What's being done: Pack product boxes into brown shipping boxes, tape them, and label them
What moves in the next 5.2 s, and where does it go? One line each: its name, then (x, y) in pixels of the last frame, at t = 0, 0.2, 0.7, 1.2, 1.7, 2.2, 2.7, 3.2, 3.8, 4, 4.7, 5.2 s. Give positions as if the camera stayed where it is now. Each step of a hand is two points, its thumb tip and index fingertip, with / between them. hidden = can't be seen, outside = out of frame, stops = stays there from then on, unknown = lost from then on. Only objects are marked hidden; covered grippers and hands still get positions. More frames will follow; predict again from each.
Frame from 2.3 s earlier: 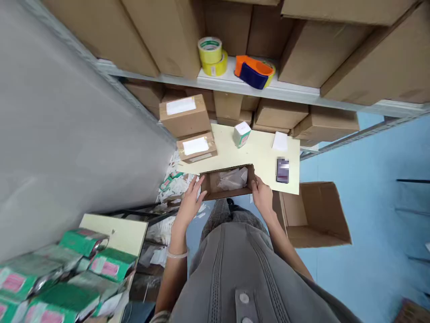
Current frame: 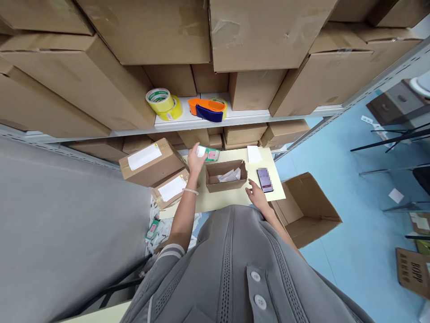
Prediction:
green and pink product box: (208, 153) (203, 151) (221, 163) (226, 172) (226, 177) (224, 176) (224, 176) (224, 176) (224, 176) (224, 176) (224, 176) hidden
left hand: (206, 154)/(199, 144) (197, 152)/(187, 140) (205, 165)/(198, 158) (211, 174)/(209, 172) (211, 185)/(211, 178) (206, 184)/(203, 174) (213, 187)/(207, 176) (217, 187)/(216, 179) (212, 181)/(212, 177) (211, 180)/(201, 172) (210, 179)/(211, 170) (223, 184)/(220, 172)
right hand: (247, 189)/(248, 179) (249, 183)/(249, 174) (242, 162)/(237, 160) (245, 172)/(242, 171) (245, 181)/(243, 175) (249, 175)/(247, 167) (241, 183)/(245, 170) (241, 183)/(238, 178) (245, 177)/(241, 173) (244, 178)/(240, 173) (246, 176)/(240, 163) (244, 179)/(240, 170)

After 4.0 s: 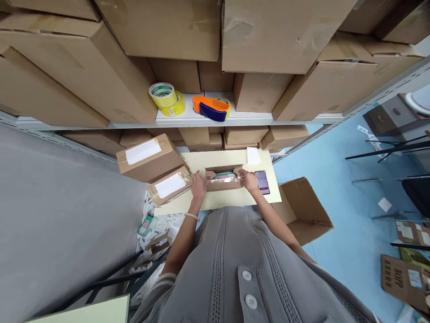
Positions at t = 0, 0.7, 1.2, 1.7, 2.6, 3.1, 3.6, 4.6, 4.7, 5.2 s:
orange and blue tape dispenser: (212, 109) (212, 109) (212, 109) (212, 109) (214, 105) (234, 173) stops
left hand: (209, 179)/(200, 171) (209, 178)/(210, 170) (221, 184)/(219, 172) (227, 187)/(228, 174) (228, 188)/(228, 175) (228, 188)/(227, 178) (226, 184)/(230, 177) (229, 173)/(230, 173) unknown
right hand: (243, 179)/(239, 174) (244, 177)/(239, 165) (242, 181)/(239, 171) (235, 161)/(237, 149) (228, 101)/(227, 110) (242, 162)/(248, 171) stops

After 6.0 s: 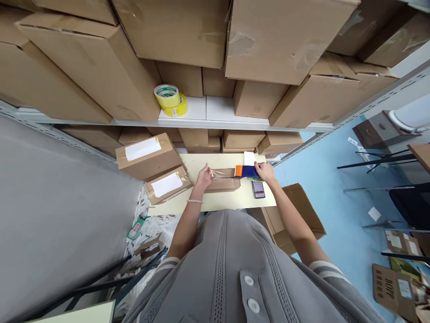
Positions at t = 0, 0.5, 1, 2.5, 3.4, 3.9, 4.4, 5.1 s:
orange and blue tape dispenser: (247, 171) (233, 173) (231, 173) (232, 171) (254, 173) (247, 173) (241, 202) (250, 165)
left hand: (209, 161)/(209, 171) (199, 167)/(199, 177) (201, 176)/(199, 178) (215, 178)/(213, 168) stops
right hand: (255, 163)/(256, 171) (238, 163)/(241, 170) (237, 163)/(241, 169) (238, 162)/(241, 170) (257, 164)/(262, 169) (246, 164)/(250, 167) (237, 186)/(238, 184) (254, 157)/(251, 167)

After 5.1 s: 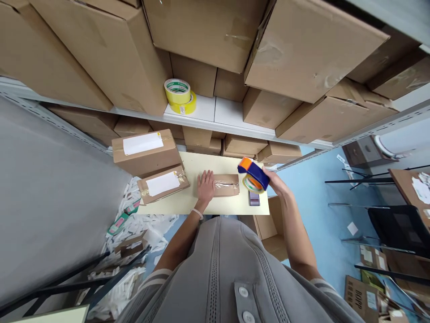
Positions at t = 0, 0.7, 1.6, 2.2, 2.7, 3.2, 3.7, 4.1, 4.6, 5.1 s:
small brown shipping box: (220, 185) (220, 186) (219, 186) (217, 186) (221, 194) (220, 202) (221, 206) (222, 183) stops
orange and blue tape dispenser: (253, 174) (222, 111) stops
left hand: (214, 181)/(212, 172) (214, 182)/(213, 172) (203, 176)/(203, 176) (202, 176)/(203, 182) (202, 192)/(201, 187) (199, 209)/(202, 208) (196, 201)/(207, 202) (193, 178)/(205, 179) (202, 184)/(202, 188) (201, 169)/(203, 175)
right hand: (260, 167)/(254, 176) (221, 114)/(224, 115) (239, 176)/(233, 181) (237, 176)/(232, 181) (241, 191)/(237, 186) (247, 199)/(235, 204) (239, 193)/(234, 202) (250, 178)/(237, 182) (242, 181)/(241, 188) (240, 170)/(235, 178)

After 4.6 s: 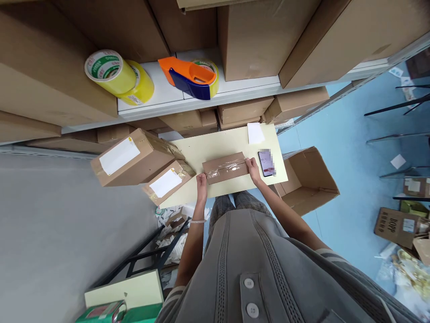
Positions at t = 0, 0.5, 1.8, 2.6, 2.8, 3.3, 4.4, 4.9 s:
white shipping label: (255, 133) (255, 133) (255, 133) (253, 131) (254, 131) (256, 133) (260, 141) (260, 139)
left hand: (203, 174)/(206, 176) (198, 157)/(204, 161) (200, 161)/(203, 166) (200, 162)/(202, 167) (200, 163)/(202, 167) (200, 163)/(202, 166) (258, 139)/(258, 137) (258, 131)/(257, 133)
right hand: (248, 158)/(249, 165) (243, 144)/(241, 153) (250, 139)/(255, 132) (249, 144)/(256, 134) (250, 143)/(256, 136) (262, 142)/(261, 146) (263, 152)/(260, 155) (266, 147)/(267, 135)

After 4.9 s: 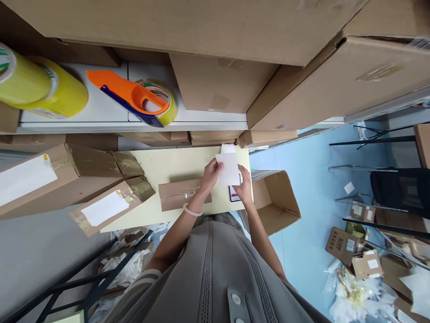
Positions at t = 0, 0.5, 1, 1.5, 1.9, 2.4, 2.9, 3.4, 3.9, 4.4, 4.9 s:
white shipping label: (228, 169) (222, 177) (216, 182) (191, 181) (173, 217) outside outside hidden hidden hidden outside
left hand: (224, 163)/(224, 163) (220, 168)/(221, 160) (223, 172)/(223, 177) (184, 170)/(186, 174) (166, 226)/(177, 226) outside outside outside unknown
right hand: (232, 180)/(235, 166) (232, 177)/(230, 183) (231, 176)/(231, 181) (239, 174)/(237, 177) (214, 216)/(210, 212) outside outside unknown

